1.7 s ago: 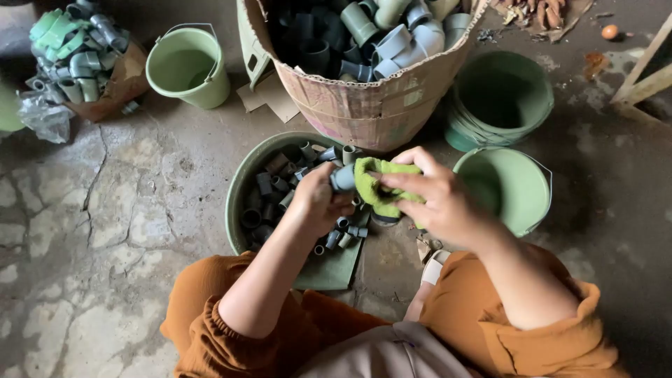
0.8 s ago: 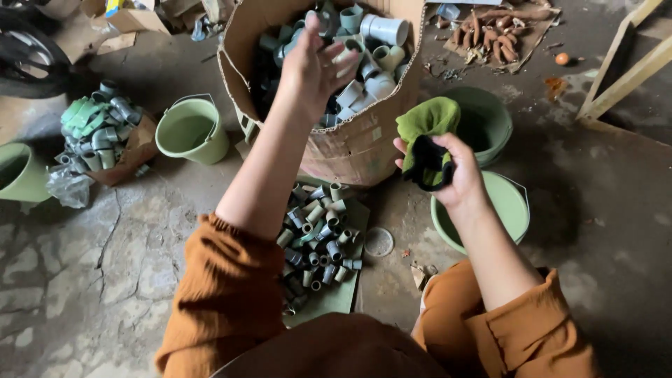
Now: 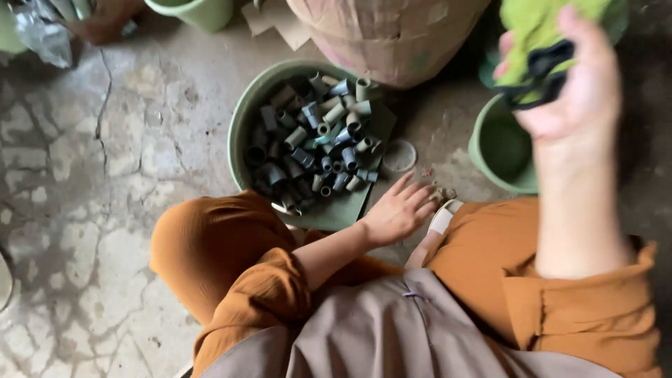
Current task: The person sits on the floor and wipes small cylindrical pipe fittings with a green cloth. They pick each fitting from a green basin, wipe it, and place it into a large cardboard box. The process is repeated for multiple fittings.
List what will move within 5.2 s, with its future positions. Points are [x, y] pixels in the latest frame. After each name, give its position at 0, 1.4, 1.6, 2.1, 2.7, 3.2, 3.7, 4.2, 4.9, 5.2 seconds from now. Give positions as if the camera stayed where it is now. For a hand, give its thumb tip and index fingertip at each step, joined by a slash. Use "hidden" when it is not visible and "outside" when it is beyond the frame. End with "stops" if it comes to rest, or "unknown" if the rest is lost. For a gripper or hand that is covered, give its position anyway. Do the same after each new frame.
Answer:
green cloth with black trim: [546, 47] [485, 50] [440, 74] [410, 123] [478, 103] [373, 91] [386, 115] [386, 97] [380, 134] [387, 123]
grey flared pipe fitting: hidden [398, 125] [391, 122] [370, 113] [365, 116] [375, 134] [300, 73] [348, 133] [337, 99] [350, 93]
left hand: [426, 211]/[439, 198] [386, 128]/[391, 106] [372, 106]/[385, 91] [326, 73]/[384, 87] [341, 125]/[385, 94] [388, 155]/[376, 112] [288, 83]/[309, 58] [364, 156]/[360, 103] [339, 103]/[346, 75] [343, 83]/[345, 74]
right hand: [563, 13]/[543, 9] [500, 33]/[472, 34] [477, 31]/[442, 29] [407, 143]/[404, 103] [478, 86]/[495, 40] [406, 107]/[384, 68] [389, 130]/[372, 102] [403, 113]/[393, 98] [375, 125]/[380, 109] [378, 113]/[386, 99]

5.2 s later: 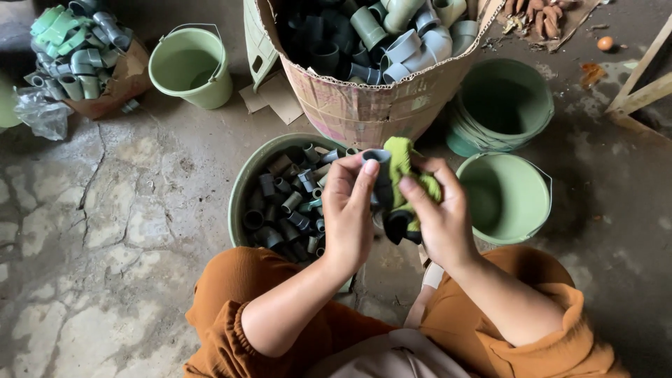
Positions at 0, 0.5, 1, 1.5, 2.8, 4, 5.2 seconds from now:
green cloth with black trim: [407, 189] [405, 190] [407, 177] [386, 188] [417, 164] [504, 117] [482, 134]
grey flared pipe fitting: [377, 166] [377, 169] [383, 176] [352, 170] [368, 174] hidden hidden
left hand: [373, 159]/[370, 152] [389, 170]/[367, 158] [406, 182]/[378, 169] [333, 147]/[371, 155] [382, 185]/[376, 157] [471, 56]/[476, 88] [358, 239]/[357, 234]
right hand: [400, 181]/[404, 170] [397, 176]/[401, 164] [402, 177]/[405, 163] [382, 200]/[380, 183] [424, 186]/[392, 177] [504, 119]/[521, 88] [479, 128]/[491, 104]

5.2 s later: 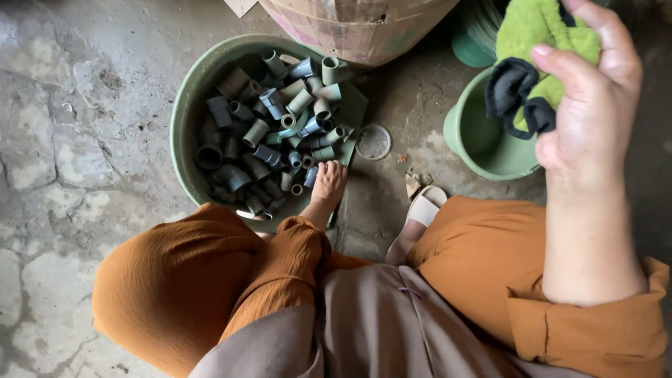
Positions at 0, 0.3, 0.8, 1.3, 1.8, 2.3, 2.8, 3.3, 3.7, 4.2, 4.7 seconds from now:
green cloth with black trim: [538, 63] [516, 69] [477, 79] [450, 113] [475, 127] [470, 132] [555, 101] [477, 132] [466, 138] [453, 139] [429, 197]
grey-green tee pipe fitting: hidden hidden [331, 94] [442, 126] [404, 87] [419, 104] [415, 91] [413, 111] [407, 97] [388, 118] [424, 167]
left hand: [339, 174]/[339, 168] [335, 180]/[341, 165] [343, 104]/[332, 111] [461, 163]/[437, 103] [413, 102]/[412, 67] [440, 130]/[428, 81] [418, 102]/[418, 64] [428, 129]/[424, 92] [404, 113]/[404, 65] [422, 137]/[405, 86] [434, 172]/[445, 105]
right hand: [536, 52]/[568, 8] [510, 61]/[537, 8] [503, 66]/[490, 69] [472, 96]/[462, 63] [494, 100]/[487, 75] [469, 146]/[475, 93] [617, 96]/[569, 48] [441, 143]/[471, 97] [410, 171]/[478, 98] [397, 173]/[459, 110] [457, 150]/[413, 159]

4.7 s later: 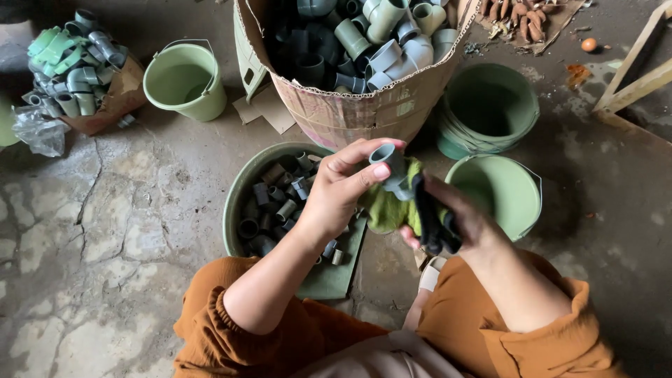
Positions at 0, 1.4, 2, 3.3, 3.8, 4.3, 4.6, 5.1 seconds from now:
green cloth with black trim: [410, 210] [406, 172] [422, 163] [461, 141] [443, 143] [441, 141] [425, 153] [394, 177]
grey-green tee pipe fitting: [391, 169] [383, 145] [362, 173] hidden hidden hidden hidden hidden
small olive-green pipe fitting: [338, 257] [338, 257] [338, 257] [338, 257] [349, 241] [367, 215] [384, 192] [363, 180]
left hand: [394, 168]/[397, 140] [372, 157]/[393, 141] [355, 157]/[370, 160] [388, 221]/[376, 231] [347, 259]/[345, 249] [387, 235]/[377, 245] [374, 158]/[402, 199] [381, 200]/[374, 184]
right hand: [420, 176]/[397, 188] [414, 191]/[398, 193] [425, 186]/[403, 171] [454, 139]/[463, 109] [437, 142]/[441, 116] [435, 138]/[440, 111] [415, 147]/[421, 116] [388, 188]/[380, 166]

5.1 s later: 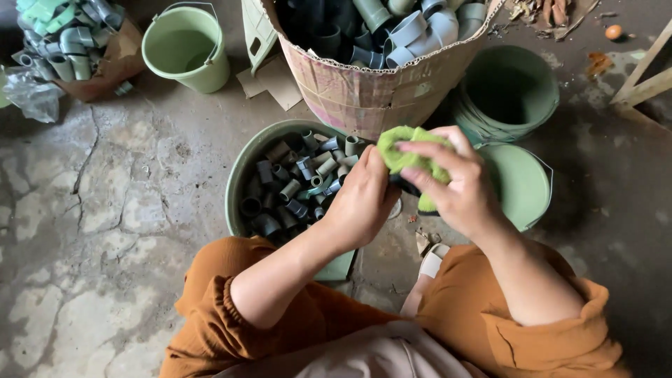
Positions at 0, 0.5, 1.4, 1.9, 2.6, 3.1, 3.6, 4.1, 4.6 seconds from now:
green cloth with black trim: [415, 160] [413, 148] [408, 173] [415, 157] [411, 172] [429, 163] [425, 158] [421, 166] [427, 162]
small olive-green pipe fitting: [387, 162] [372, 142] [363, 141] [385, 159] [381, 140] [404, 140] [394, 143] [389, 142] [392, 136]
left hand: [398, 183]/[391, 166] [363, 126]/[383, 128] [342, 120]/[384, 118] [420, 171]/[401, 147] [391, 143]/[376, 139] [414, 152]/[405, 130] [408, 154]/[392, 132] [411, 154]/[393, 128] [406, 142]/[401, 120]
right hand: [407, 171]/[399, 147] [416, 157]/[416, 137] [403, 191]/[399, 179] [410, 156]/[407, 129] [402, 160]/[402, 135] [419, 145]/[423, 123] [412, 158]/[426, 134] [403, 160]/[409, 136] [420, 162]/[424, 134]

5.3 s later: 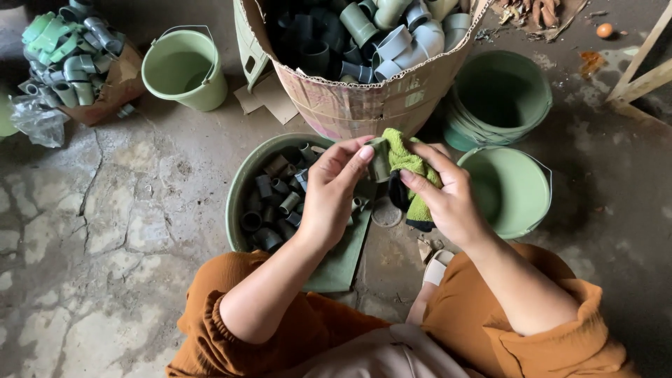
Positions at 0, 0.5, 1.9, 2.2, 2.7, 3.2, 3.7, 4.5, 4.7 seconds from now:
green cloth with black trim: [411, 176] [414, 159] [481, 119] [472, 130] [454, 134] [454, 135] [458, 139] [430, 154] [400, 173]
dark blue-grey pipe fitting: hidden hidden [335, 241] [335, 241] [336, 242] [332, 257] [334, 243] [348, 157] [361, 196]
left hand: [373, 147]/[373, 133] [353, 142]/[372, 156] [379, 257]/[369, 259] [343, 282]/[341, 276] [350, 248]/[352, 232] [346, 261]/[346, 255] [369, 214]/[353, 197] [372, 168]/[344, 134] [389, 196]/[377, 154]
right hand: [400, 171]/[403, 146] [401, 172]/[409, 148] [482, 106]/[498, 85] [466, 112]/[479, 91] [448, 124]/[457, 102] [447, 127]/[457, 103] [452, 128]/[463, 103] [425, 170]/[416, 151] [392, 197]/[380, 173]

